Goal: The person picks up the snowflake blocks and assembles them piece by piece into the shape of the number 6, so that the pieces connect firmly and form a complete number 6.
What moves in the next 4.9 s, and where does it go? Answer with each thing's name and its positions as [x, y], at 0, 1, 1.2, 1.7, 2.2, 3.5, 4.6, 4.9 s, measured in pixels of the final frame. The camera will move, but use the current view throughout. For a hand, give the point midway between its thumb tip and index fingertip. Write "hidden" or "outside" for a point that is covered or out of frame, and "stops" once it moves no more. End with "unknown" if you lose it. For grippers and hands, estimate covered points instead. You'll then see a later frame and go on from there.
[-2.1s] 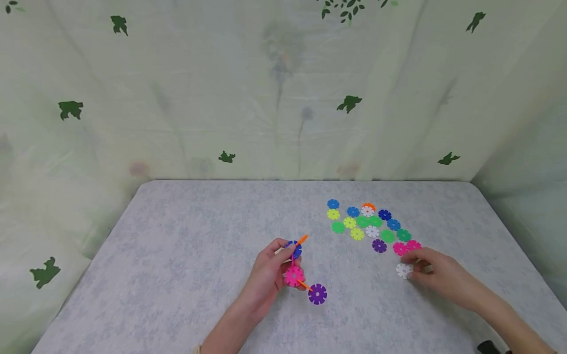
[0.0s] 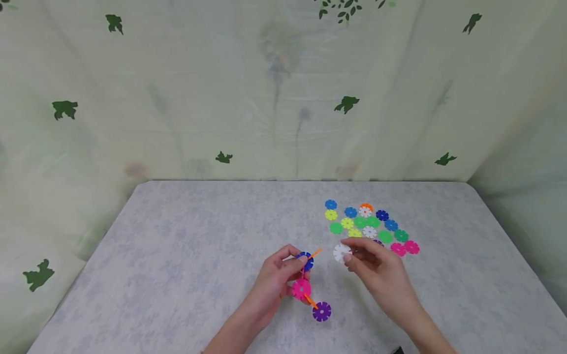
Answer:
chain of linked snowflake blocks: [303, 278] [307, 286] [309, 286] [307, 297] [300, 294] [279, 278] [296, 289] [298, 290]
white snowflake block: [342, 253] [332, 259] [331, 256] [323, 265] [309, 258] [289, 244] [306, 257] [309, 259]
purple snowflake block: [322, 312] [325, 327] [323, 328] [323, 328] [323, 328] [323, 329] [330, 269] [331, 261]
left hand: [299, 258] [303, 267] [305, 264] [313, 266] [301, 261] [279, 248] [297, 259] [300, 261]
right hand: [333, 249] [325, 254] [324, 252] [317, 260] [315, 263] [312, 331] [323, 266] [324, 258]

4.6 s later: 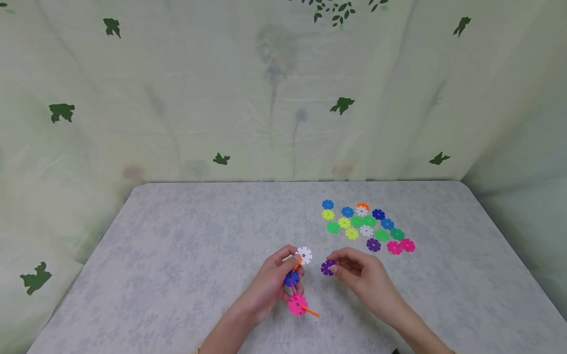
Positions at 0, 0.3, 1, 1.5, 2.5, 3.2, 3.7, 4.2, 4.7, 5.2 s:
white snowflake block: [304, 256] [307, 258] [310, 265] [311, 266] [297, 253] [299, 251] [298, 253] [299, 260] [304, 264] [308, 268]
purple snowflake block: [328, 267] [328, 260] [321, 263] [319, 265] [306, 245] [307, 244] [306, 245] [306, 252] [310, 254] [316, 259]
purple snowflake block: [374, 245] [374, 245] [374, 245] [374, 245] [374, 245] [373, 244] [373, 244] [374, 253] [364, 251] [344, 255]
right hand: [320, 265] [322, 256] [315, 264] [313, 265] [337, 250] [363, 246] [363, 245] [366, 250] [357, 249] [336, 249]

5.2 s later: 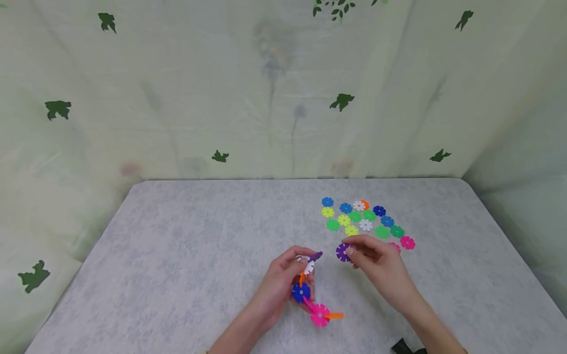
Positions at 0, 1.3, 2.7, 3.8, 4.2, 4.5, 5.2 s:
chain of linked snowflake blocks: [301, 293] [299, 299] [308, 300] [304, 299] [305, 300] stops
white snowflake block: [307, 265] [307, 273] [299, 274] [294, 273] [295, 274] stops
purple snowflake block: [315, 257] [316, 268] [303, 264] [297, 263] [299, 263] stops
purple snowflake block: [344, 253] [328, 262] [308, 250] stops
pink snowflake block: [395, 247] [395, 247] hidden [391, 250] [395, 253] [392, 252] [357, 253]
right hand: [336, 247] [320, 255] [357, 242] [380, 251] [382, 253] [379, 250] [349, 251]

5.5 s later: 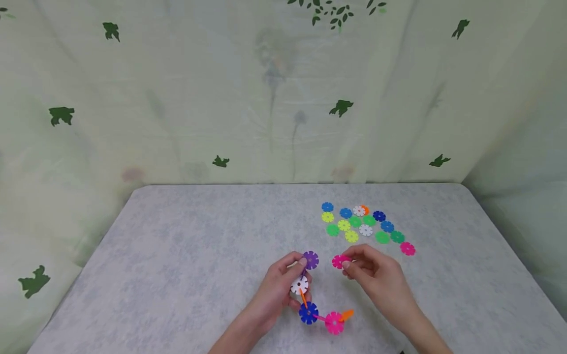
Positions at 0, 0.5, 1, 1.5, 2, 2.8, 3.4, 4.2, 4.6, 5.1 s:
chain of linked snowflake blocks: [308, 313] [310, 321] [309, 327] [310, 325] [309, 315] [305, 316] [308, 319] [321, 318] [321, 321] [319, 328]
white snowflake block: [299, 285] [302, 291] [302, 296] [301, 294] [296, 287] [296, 290] [296, 294] [304, 296] [305, 298] [306, 303]
purple snowflake block: [304, 273] [308, 279] [309, 284] [307, 282] [301, 276] [299, 279] [300, 281] [305, 284] [307, 287] [309, 291]
purple snowflake block: [310, 260] [316, 267] [317, 272] [313, 270] [306, 263] [305, 267] [303, 269] [306, 269] [309, 271] [312, 276]
pink snowflake block: [341, 262] [331, 265] [329, 270] [325, 267] [317, 258] [317, 262] [314, 262] [318, 261] [320, 263] [323, 271]
pink snowflake block: [408, 249] [408, 249] [408, 249] [408, 249] [408, 249] [408, 249] [406, 250] [363, 255] [347, 255] [335, 264]
left hand: [301, 264] [306, 269] [307, 275] [303, 272] [296, 265] [295, 265] [299, 263] [304, 263] [304, 266] [307, 271]
right hand: [334, 261] [323, 266] [321, 271] [323, 266] [365, 252] [402, 248] [396, 249] [355, 251] [338, 251] [327, 259]

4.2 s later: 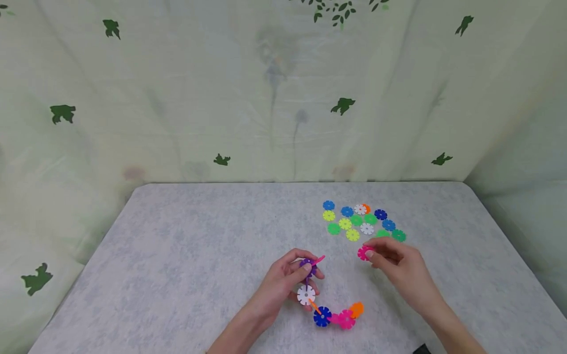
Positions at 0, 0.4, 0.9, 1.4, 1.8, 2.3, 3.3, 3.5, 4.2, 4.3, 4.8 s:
chain of linked snowflake blocks: [322, 317] [322, 320] [321, 326] [318, 328] [328, 317] [328, 321] [328, 323] [329, 323] [326, 328] [326, 329] [330, 333]
white snowflake block: [306, 294] [306, 296] [307, 302] [306, 304] [313, 300] [309, 310] [306, 311] [308, 312] [304, 313] stops
purple snowflake block: [307, 282] [308, 286] [310, 290] [310, 291] [314, 289] [308, 301] [303, 301] stops
purple snowflake block: [307, 267] [310, 270] [313, 275] [312, 276] [315, 274] [308, 289] [299, 288] stops
pink snowflake block: [319, 260] [321, 262] [324, 269] [323, 273] [324, 269] [316, 279] [305, 276] stops
pink snowflake block: [365, 254] [349, 254] [336, 263] [333, 268] [334, 261] [323, 266] [311, 264] stops
yellow snowflake block: [353, 235] [353, 235] [353, 235] [353, 235] [353, 235] [353, 235] [352, 235] [352, 236] [360, 244] [359, 247] [347, 258]
left hand: [305, 262] [305, 265] [308, 270] [308, 273] [312, 268] [312, 270] [304, 265] stops
right hand: [357, 249] [340, 249] [329, 258] [327, 262] [328, 256] [321, 262] [344, 235] [343, 237] [351, 241] [351, 244] [340, 256]

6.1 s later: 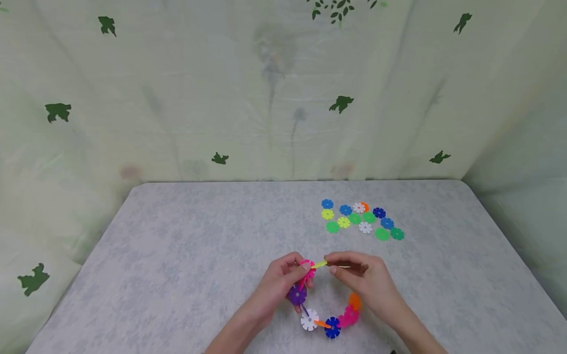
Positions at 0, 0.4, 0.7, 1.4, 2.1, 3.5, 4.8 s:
chain of linked snowflake blocks: [332, 327] [329, 322] [322, 326] [324, 329] [323, 326] [327, 320] [340, 315]
light green snowflake block: [332, 227] [332, 227] [332, 227] [333, 227] [338, 232] [335, 260] [321, 265]
right hand: [320, 262] [333, 243] [330, 228] [323, 228] [333, 232] [327, 253] [316, 264]

